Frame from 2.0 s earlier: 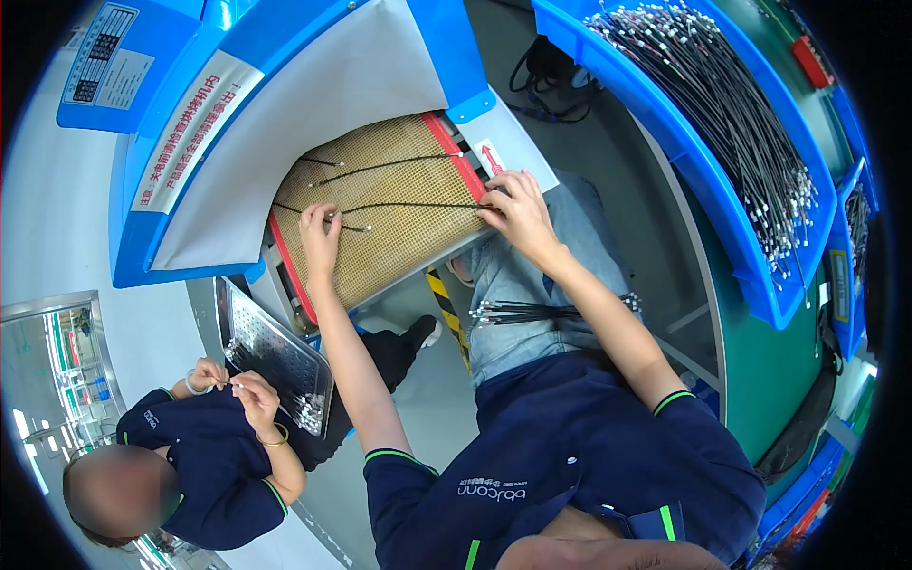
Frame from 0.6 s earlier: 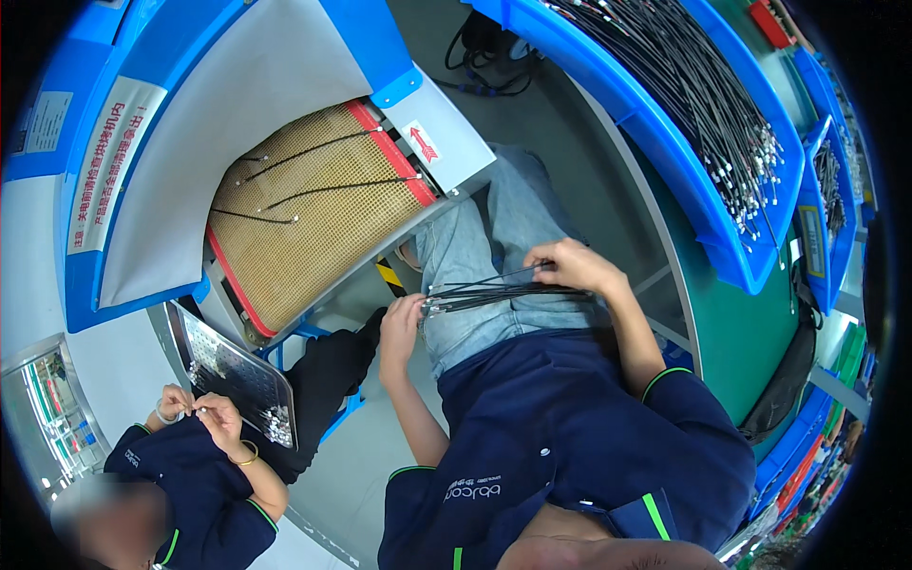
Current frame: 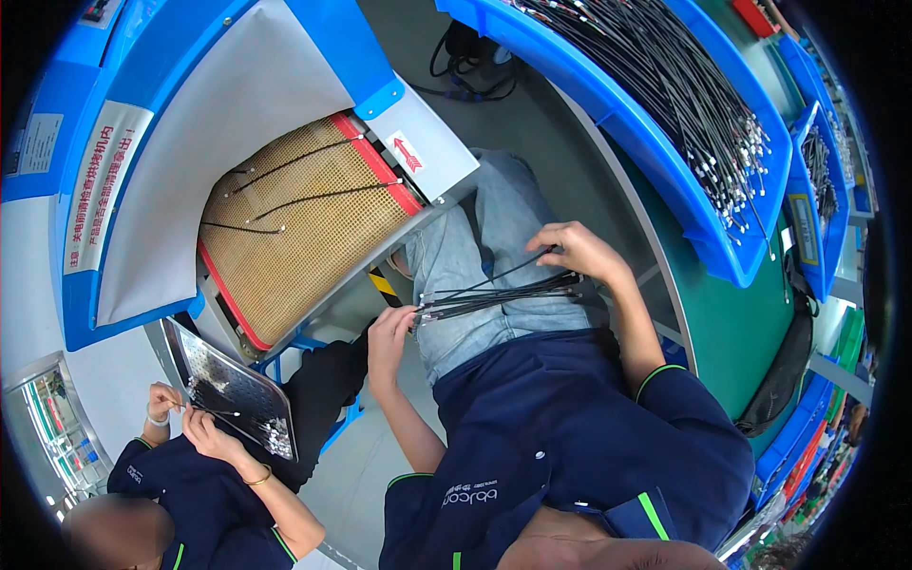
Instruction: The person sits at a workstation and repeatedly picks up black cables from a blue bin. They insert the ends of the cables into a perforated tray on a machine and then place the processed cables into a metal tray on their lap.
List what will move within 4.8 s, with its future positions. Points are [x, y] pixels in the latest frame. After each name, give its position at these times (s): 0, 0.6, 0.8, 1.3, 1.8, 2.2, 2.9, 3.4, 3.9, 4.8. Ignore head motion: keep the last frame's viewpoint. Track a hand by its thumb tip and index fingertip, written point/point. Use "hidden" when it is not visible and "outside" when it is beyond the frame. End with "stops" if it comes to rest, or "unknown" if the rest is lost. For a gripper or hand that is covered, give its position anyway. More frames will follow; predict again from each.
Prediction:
black cable with white ends: [496, 276] [538, 245] [538, 246] [534, 256] [530, 258] [529, 253] [473, 261] [469, 258] [463, 265] [424, 262]
left hand: [411, 315]/[411, 306] [460, 294]/[459, 287] [451, 293]/[451, 288] [464, 298]/[466, 293] [461, 292]/[456, 284] [457, 295]/[454, 289] [386, 313]/[381, 310] [380, 317]/[374, 315] [375, 318]/[370, 316] [339, 302]/[334, 300]
right hand: [541, 261]/[533, 250] [488, 286]/[481, 278] [488, 283]/[477, 277] [476, 294]/[474, 284] [474, 291]/[473, 282] [478, 286]/[478, 278] [537, 250]/[534, 238] [531, 247]/[525, 235] [530, 250]/[531, 242] [506, 248]/[511, 241]

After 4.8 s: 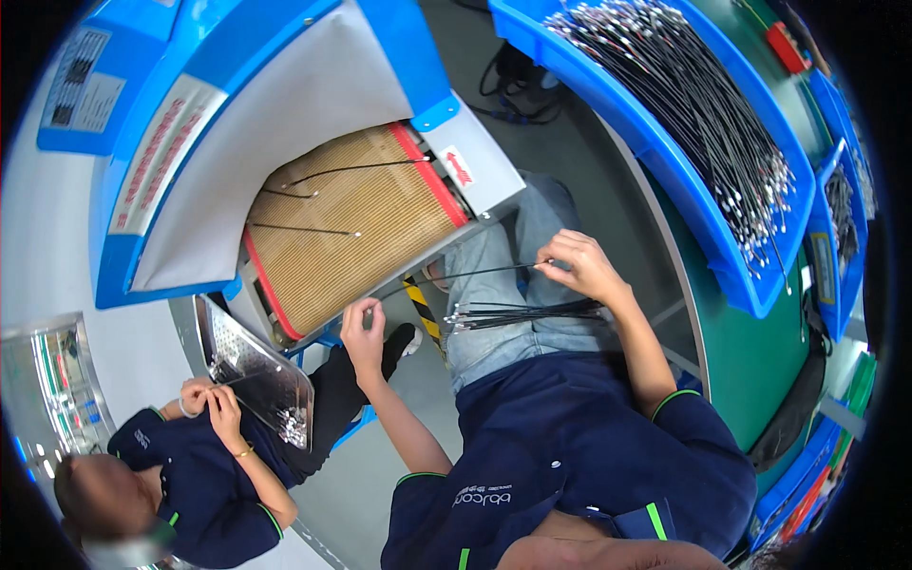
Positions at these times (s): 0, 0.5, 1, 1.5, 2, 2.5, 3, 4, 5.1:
black cable with white ends: [463, 274] [369, 218] [366, 209] [355, 161] stops
black cable with white ends: hidden hidden hidden hidden [521, 304] [510, 288] [566, 262] [563, 274] [520, 275]
left hand: [376, 305]/[371, 302] [310, 233]/[305, 230] [309, 216]/[303, 208] [410, 292]/[409, 282] [462, 309]/[461, 292] [428, 313]/[428, 309] [484, 303]/[485, 296] [488, 298]/[486, 289] [442, 307]/[440, 303]
right hand: [540, 267]/[546, 261] [460, 227]/[462, 217] [452, 218]/[454, 207] [536, 307]/[536, 295] [543, 308]/[544, 302] [575, 276]/[566, 266] [516, 294]/[511, 288] [506, 299]/[504, 292] [541, 280]/[538, 271]

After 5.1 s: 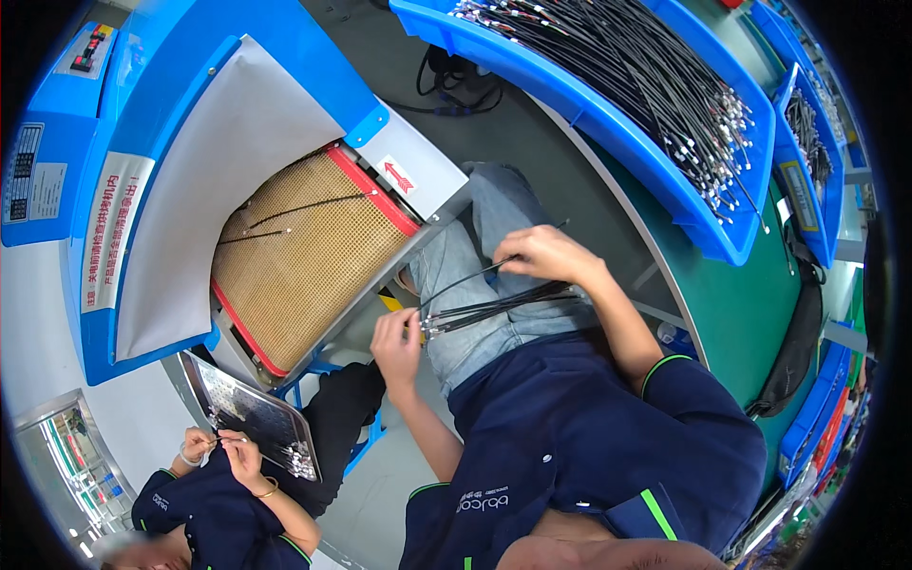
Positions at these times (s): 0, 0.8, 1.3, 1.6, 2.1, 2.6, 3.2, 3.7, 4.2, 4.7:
black cable with white ends: [482, 271] [458, 275] [459, 279] [458, 280] [458, 282] [452, 287] [346, 259] [337, 238] [328, 232] [328, 232]
left hand: [412, 320]/[409, 316] [382, 335]/[378, 334] [380, 336]/[376, 336] [379, 338]/[375, 338] [379, 338]/[374, 337] [374, 338]/[370, 335] [287, 291]/[282, 290] [273, 259]/[266, 253] [365, 303]/[359, 291] [428, 318]/[425, 301]
right hand: [504, 272]/[499, 263] [525, 251]/[521, 240] [526, 253]/[523, 244] [525, 256]/[523, 248] [525, 256]/[527, 249] [527, 261]/[526, 252] [437, 248]/[438, 239] [409, 237]/[410, 225] [505, 300]/[506, 289] [507, 300]/[509, 292]

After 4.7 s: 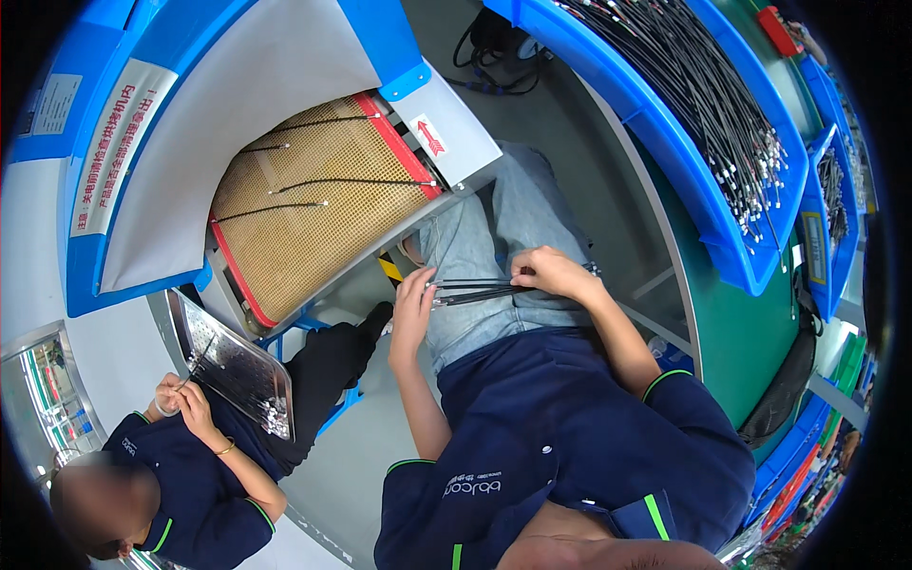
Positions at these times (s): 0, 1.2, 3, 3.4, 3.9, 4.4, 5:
black cable with white ends: [502, 282] [550, 239] [535, 251] [485, 243] [471, 241] [469, 248] [467, 253]
left hand: [432, 287]/[432, 270] [472, 280]/[474, 272] [464, 280]/[460, 275] [392, 291]/[387, 290] [381, 299]/[376, 298] stops
right hand: [515, 284]/[519, 276] [496, 271]/[495, 263] [493, 272]/[493, 264] [547, 240]/[547, 229] [544, 229]/[543, 221] [540, 232]/[541, 224] [538, 239]/[541, 233]

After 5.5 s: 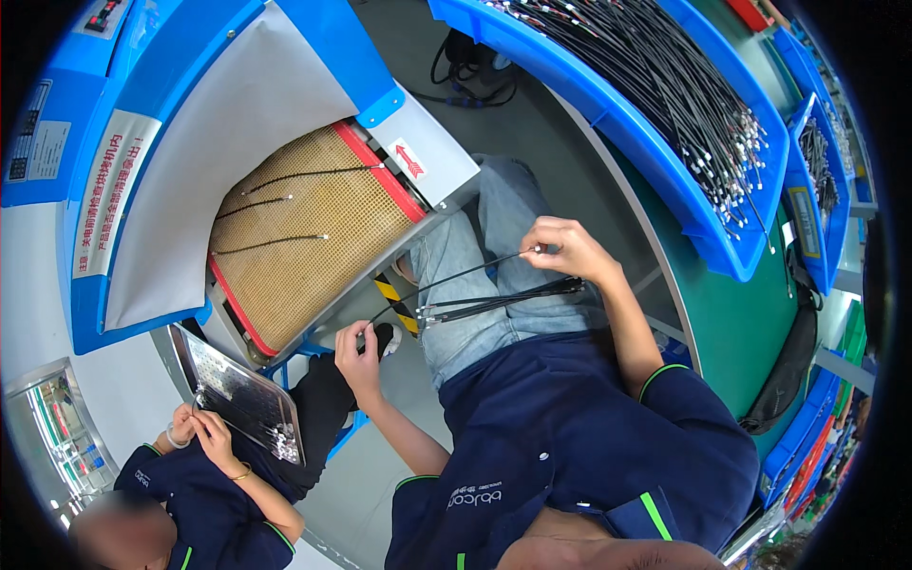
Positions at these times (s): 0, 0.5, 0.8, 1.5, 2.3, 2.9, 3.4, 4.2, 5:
black cable with white ends: [453, 276] [377, 275] [307, 257] [308, 184] stops
black cable with white ends: hidden hidden hidden hidden [491, 296] [492, 283] [496, 271] [510, 267] [526, 256]
left hand: [368, 325]/[364, 325] [328, 305]/[323, 304] [282, 276]/[278, 274] [262, 266]/[256, 259] [431, 305]/[428, 292] [429, 307]/[428, 302] [430, 308]/[427, 304] [443, 302]/[439, 294] [450, 301]/[448, 294]
right hand: [527, 256]/[526, 249] [489, 247]/[489, 240] [428, 229]/[429, 221] [462, 248]/[460, 237] [516, 295]/[519, 289] [535, 275]/[526, 265] [549, 257]/[545, 249] [502, 277]/[498, 272] [490, 287]/[490, 277]

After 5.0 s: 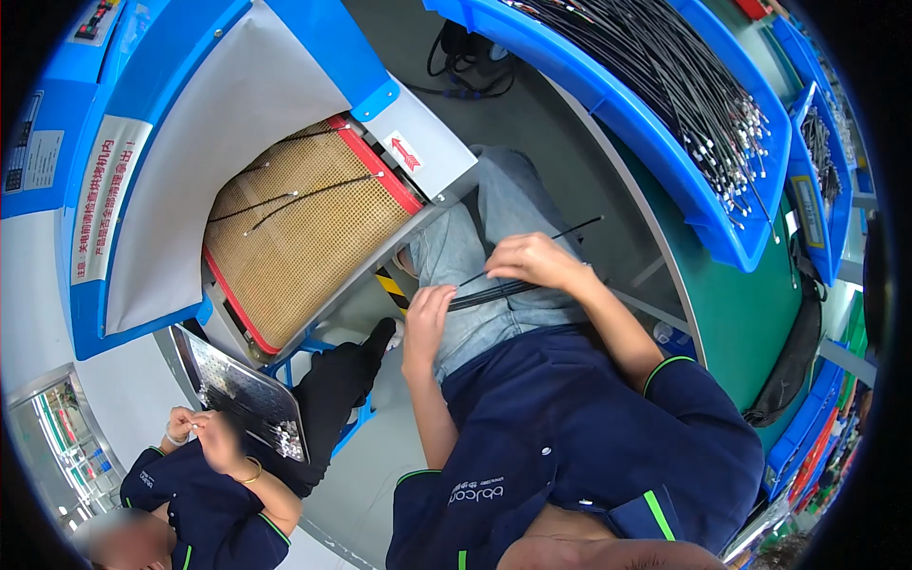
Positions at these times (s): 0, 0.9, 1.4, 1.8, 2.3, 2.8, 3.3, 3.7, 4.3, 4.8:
black cable with white ends: [527, 248] [529, 256] [528, 260] [527, 255] [487, 256] [471, 250] [467, 257] [467, 261] stops
left hand: [451, 294]/[449, 287] [463, 294]/[458, 290] [463, 295]/[460, 289] [461, 293]/[458, 287] [419, 302]/[415, 298] [384, 317]/[379, 314] [384, 320]/[379, 317] stops
right hand: [492, 279]/[491, 269] [480, 293]/[476, 286] [481, 288]/[477, 278] [484, 283]/[481, 276] [520, 252]/[516, 244] [540, 232]/[536, 223] [535, 234]/[534, 224] [534, 236]/[532, 226] [535, 241]/[535, 233] [534, 245]/[537, 237]

